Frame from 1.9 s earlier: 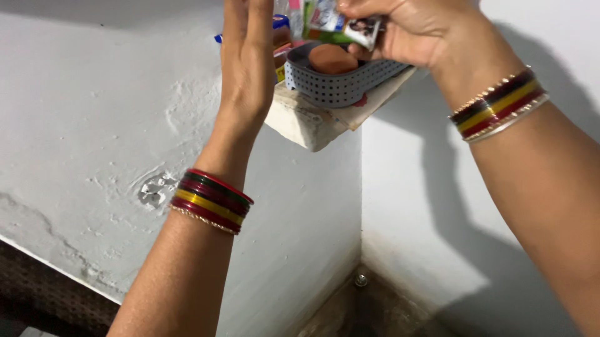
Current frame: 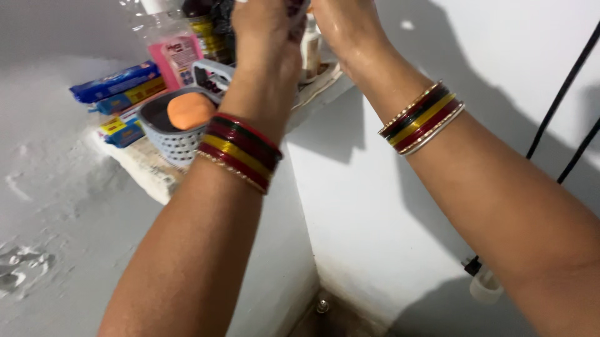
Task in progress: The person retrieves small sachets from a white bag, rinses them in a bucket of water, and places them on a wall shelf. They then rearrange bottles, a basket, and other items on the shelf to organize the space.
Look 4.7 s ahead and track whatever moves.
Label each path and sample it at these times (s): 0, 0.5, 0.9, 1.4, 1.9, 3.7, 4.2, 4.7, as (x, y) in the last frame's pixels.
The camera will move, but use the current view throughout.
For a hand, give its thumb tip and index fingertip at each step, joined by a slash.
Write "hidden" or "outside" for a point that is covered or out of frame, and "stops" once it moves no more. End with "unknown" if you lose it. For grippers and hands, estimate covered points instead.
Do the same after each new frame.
bunch of small sachets: hidden (259, 17) (266, 24) (272, 32) (272, 34) (216, 34) outside outside
right hand: outside/(320, 2) (337, 15)/outside (326, 51)/(325, 56) (328, 60)/(325, 68) (323, 44)/(319, 20) outside/(185, 17) outside outside

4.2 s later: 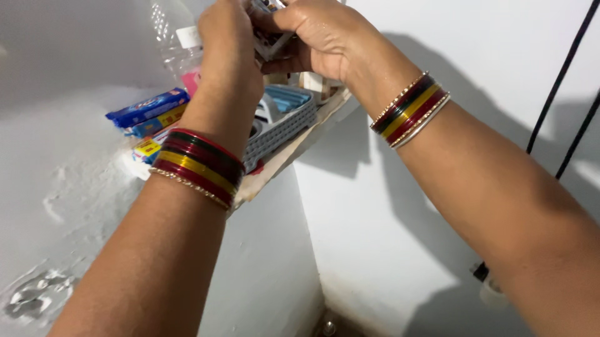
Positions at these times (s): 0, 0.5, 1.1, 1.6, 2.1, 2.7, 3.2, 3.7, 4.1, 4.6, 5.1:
bunch of small sachets: (270, 30) outside (344, 39) (334, 58) (326, 39) hidden hidden hidden (332, 53) hidden hidden
left hand: outside/(260, 7) (304, 12)/outside (332, 62)/(310, 38) (320, 49)/(309, 22) (318, 50)/(302, 4) (316, 56)/(304, 6) (320, 54)/(310, 5) (323, 56)/(314, 11) (322, 57)/(311, 11) stops
right hand: (264, 16)/(251, 18) outside (338, 34)/(340, 34) (319, 55)/(320, 56) (315, 43)/(313, 31) (309, 57)/(305, 44) (307, 52)/(304, 37) (319, 51)/(314, 48) (322, 62)/(318, 56) (314, 59)/(310, 57) (313, 64)/(314, 57)

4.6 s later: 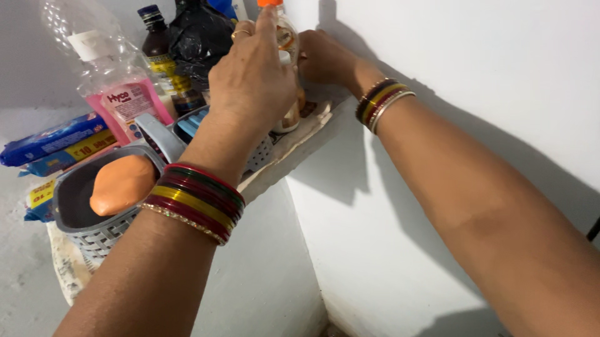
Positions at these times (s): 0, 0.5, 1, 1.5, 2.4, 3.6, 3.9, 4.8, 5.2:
left hand: (285, 67)/(262, 2) (287, 69)/(261, 7) (291, 72)/(265, 24) (160, 87)/(104, 15) (64, 236)/(39, 185) (82, 236)/(76, 207) (80, 238)/(75, 207) (87, 243)/(74, 207) (98, 238)/(85, 203)
right hand: (295, 62)/(291, 60) (292, 70)/(296, 60) (333, 22)/(336, 20) (236, 29)/(241, 49) (2, 251)/(10, 159) (34, 268)/(36, 174) (38, 274)/(42, 180) (40, 272)/(44, 176) (39, 273)/(52, 178)

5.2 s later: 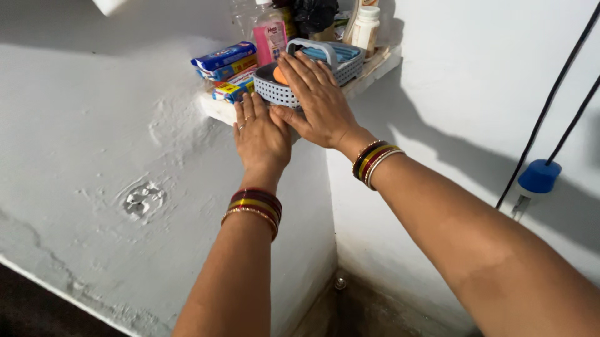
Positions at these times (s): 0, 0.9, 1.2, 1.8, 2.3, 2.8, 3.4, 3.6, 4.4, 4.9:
left hand: (275, 109)/(254, 94) (105, 187)/(69, 171) (45, 215)/(85, 201) (32, 272)/(78, 277) (0, 268)/(31, 272) outside (68, 288)/outside (140, 199)/(102, 200) (215, 55)/(221, 65) (231, 58)/(235, 74)
right hand: (274, 108)/(281, 57) (142, 169)/(121, 122) (127, 216)/(68, 199) (75, 285)/(68, 277) (63, 298)/(67, 274) (108, 290)/(97, 249) (178, 212)/(162, 198) (212, 162)/(197, 145) (247, 109)/(243, 88) (268, 94)/(255, 81)

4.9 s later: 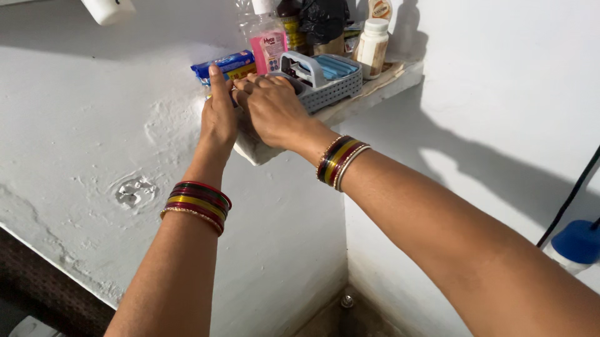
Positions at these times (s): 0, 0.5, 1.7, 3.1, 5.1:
left hand: (212, 69)/(231, 82) (236, 83)/(243, 92) (235, 84)/(234, 97) (254, 17)/outside unknown
right hand: (250, 106)/(238, 93) (249, 101)/(244, 91) (250, 108)/(242, 97) (271, 6)/outside unknown

